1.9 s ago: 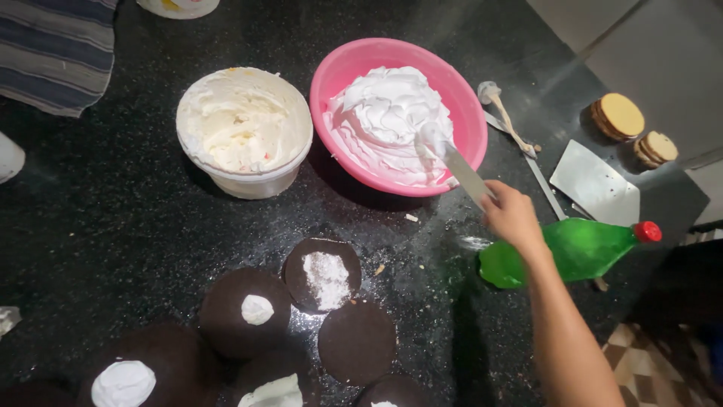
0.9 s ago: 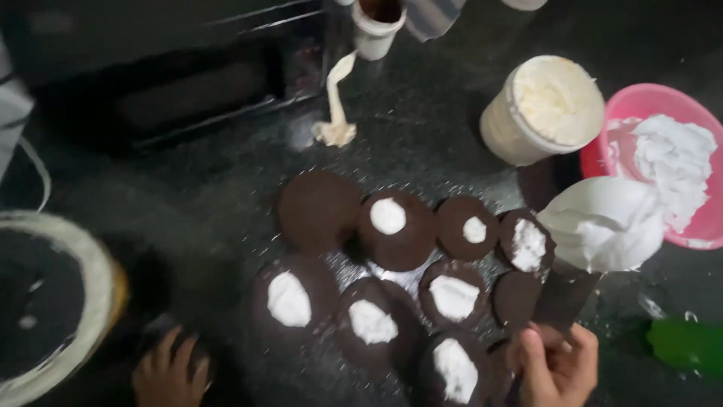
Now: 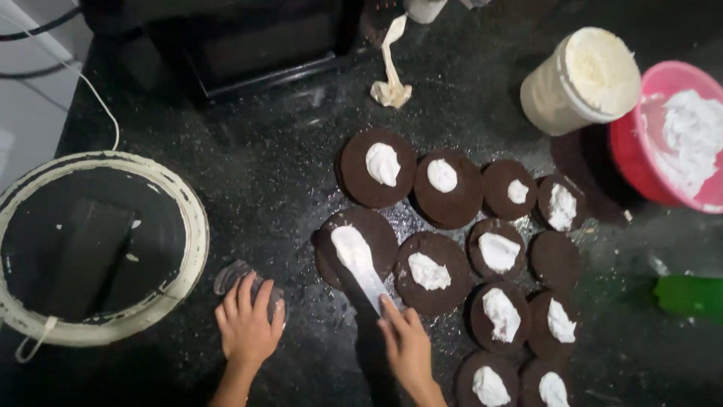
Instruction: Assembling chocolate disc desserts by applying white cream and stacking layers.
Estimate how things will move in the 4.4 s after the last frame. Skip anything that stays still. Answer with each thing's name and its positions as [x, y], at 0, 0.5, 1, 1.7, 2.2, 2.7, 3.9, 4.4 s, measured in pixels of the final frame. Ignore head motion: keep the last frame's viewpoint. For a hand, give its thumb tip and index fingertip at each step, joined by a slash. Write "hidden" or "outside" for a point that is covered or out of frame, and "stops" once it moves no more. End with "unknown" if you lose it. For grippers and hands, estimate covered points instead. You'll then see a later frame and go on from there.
long metal icing spatula: [378, 294] [376, 301] [394, 281] [394, 278] [403, 291] [441, 313] [468, 296] [462, 301]
left hand: [280, 303]/[269, 281] [287, 316]/[275, 293] [288, 313]/[277, 292] [289, 312]/[278, 291] stops
right hand: [387, 320]/[387, 295] [385, 323]/[386, 299] [392, 313]/[393, 291] [395, 310]/[396, 291] [399, 325]/[399, 305] [439, 346]/[445, 327] [460, 329]/[464, 311] [455, 329]/[463, 312]

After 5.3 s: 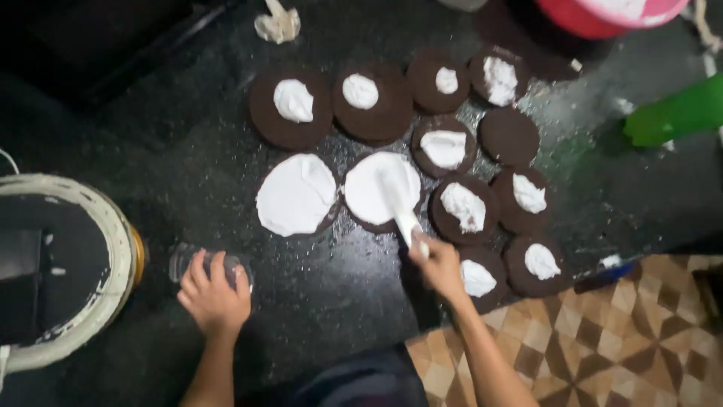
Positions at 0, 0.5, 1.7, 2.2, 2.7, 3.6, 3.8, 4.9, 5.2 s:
long metal icing spatula: [408, 226] [415, 234] [533, 306] [520, 318] [524, 313] [491, 257] [507, 226] [495, 243] [522, 264]
left hand: [238, 268]/[220, 252] [241, 269]/[223, 253] [314, 289]/[293, 280] [370, 318]/[351, 304] [399, 306]/[385, 291] [392, 304]/[378, 287] [394, 300]/[380, 285] [387, 293]/[375, 275] [385, 287]/[373, 271]
right hand: [413, 252]/[413, 235] [414, 263]/[418, 243] [539, 331]/[543, 312] [532, 344]/[527, 324] [533, 336]/[533, 318] [499, 282]/[497, 265] [509, 256]/[507, 240] [508, 265]/[508, 245] [528, 295]/[531, 277]

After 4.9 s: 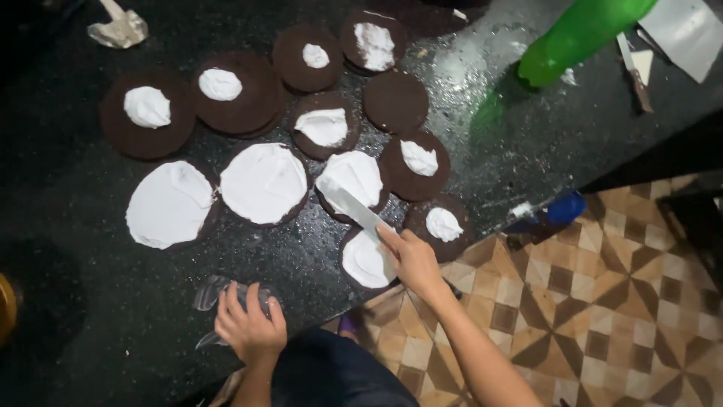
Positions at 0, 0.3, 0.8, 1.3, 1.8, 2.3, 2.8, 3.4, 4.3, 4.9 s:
long metal icing spatula: [372, 223] [402, 238] [470, 243] [461, 255] [459, 265] [470, 252] [462, 263] [475, 196] [475, 200] [490, 190]
left hand: [270, 300]/[253, 284] [269, 293]/[251, 280] [268, 291]/[252, 282] [267, 289]/[250, 280] [269, 288]/[253, 276] [270, 290]/[254, 281] [271, 293]/[254, 284] [286, 302]/[269, 291] [297, 308]/[279, 297] [298, 304]/[278, 297]
right hand: [389, 243]/[385, 222] [412, 269]/[414, 249] [466, 272]/[469, 256] [461, 280]/[465, 263] [458, 288]/[463, 271] [467, 282]/[469, 265] [475, 292]/[477, 272] [482, 221]/[483, 200] [495, 219]/[486, 203] [503, 212]/[500, 195]

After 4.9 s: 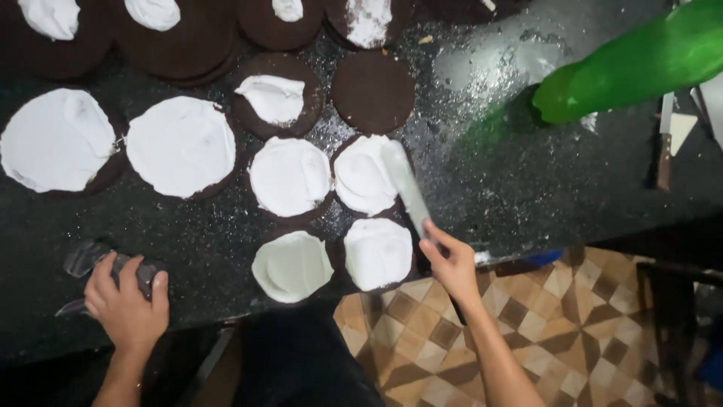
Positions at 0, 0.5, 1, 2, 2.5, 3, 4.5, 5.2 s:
long metal icing spatula: [420, 217] [418, 221] [394, 193] outside outside outside [289, 59] [286, 49]
left hand: [162, 280]/[139, 266] [149, 285]/[128, 270] [141, 280]/[116, 280] unknown
right hand: [425, 246]/[428, 226] [425, 256]/[427, 236] [403, 232]/[405, 201] outside outside outside [305, 81]/[291, 57] [307, 72]/[295, 47]

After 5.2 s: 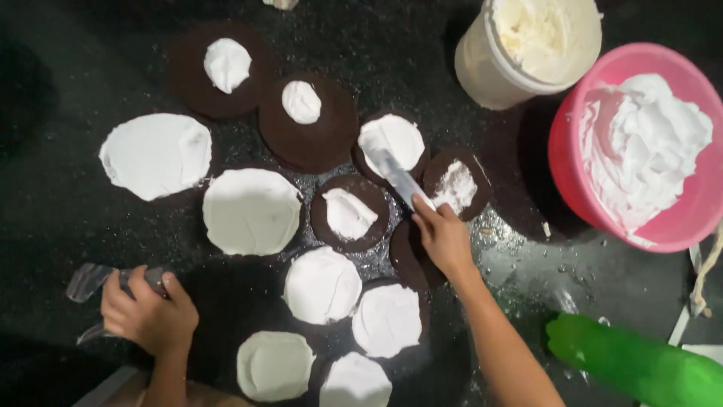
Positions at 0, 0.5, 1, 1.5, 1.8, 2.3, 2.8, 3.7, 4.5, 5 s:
long metal icing spatula: [412, 193] [404, 196] [397, 239] [381, 251] [388, 246] [386, 257] [381, 257] [260, 163] [162, 113] [181, 128]
left hand: [167, 281]/[147, 281] [166, 287]/[145, 287] [168, 289]/[147, 290] [170, 295]/[146, 295] [168, 295]/[146, 295] [170, 297]/[147, 295] [167, 295]/[144, 296] [129, 314]/[117, 293] outside outside
right hand: [419, 217]/[419, 196] [413, 214]/[414, 196] [406, 265]/[405, 240] [395, 269]/[387, 248] [406, 268]/[400, 249] [400, 275]/[392, 255] [404, 283]/[397, 261] [253, 193]/[263, 162] [159, 147]/[162, 123] [175, 159]/[185, 135]

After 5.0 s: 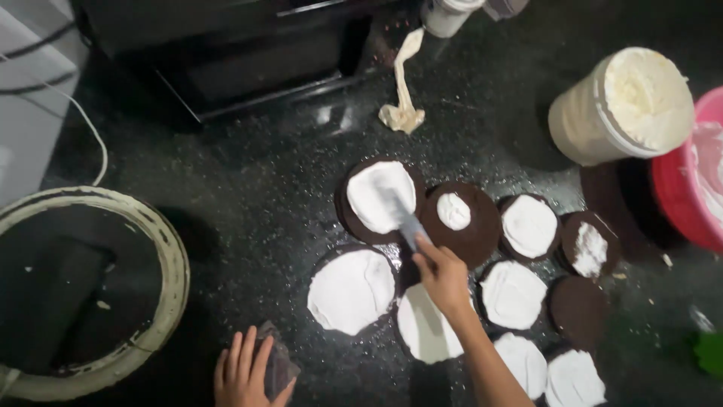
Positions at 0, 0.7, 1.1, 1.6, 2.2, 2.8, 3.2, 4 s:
long metal icing spatula: [412, 230] [398, 241] [422, 219] [474, 238] [490, 244] [485, 263] [458, 256] [497, 264]
left hand: [288, 380]/[268, 330] [291, 372]/[269, 325] [295, 374]/[272, 328] [296, 373]/[278, 324] [293, 367]/[273, 326] [296, 365]/[275, 326] [302, 362]/[278, 324] [302, 360]/[280, 322]
right hand: [414, 256]/[417, 234] [412, 260]/[411, 242] [422, 245]/[423, 224] [475, 263]/[481, 239] [494, 268]/[491, 250] [480, 289]/[487, 273] [463, 280]/[468, 261] [495, 291]/[498, 274]

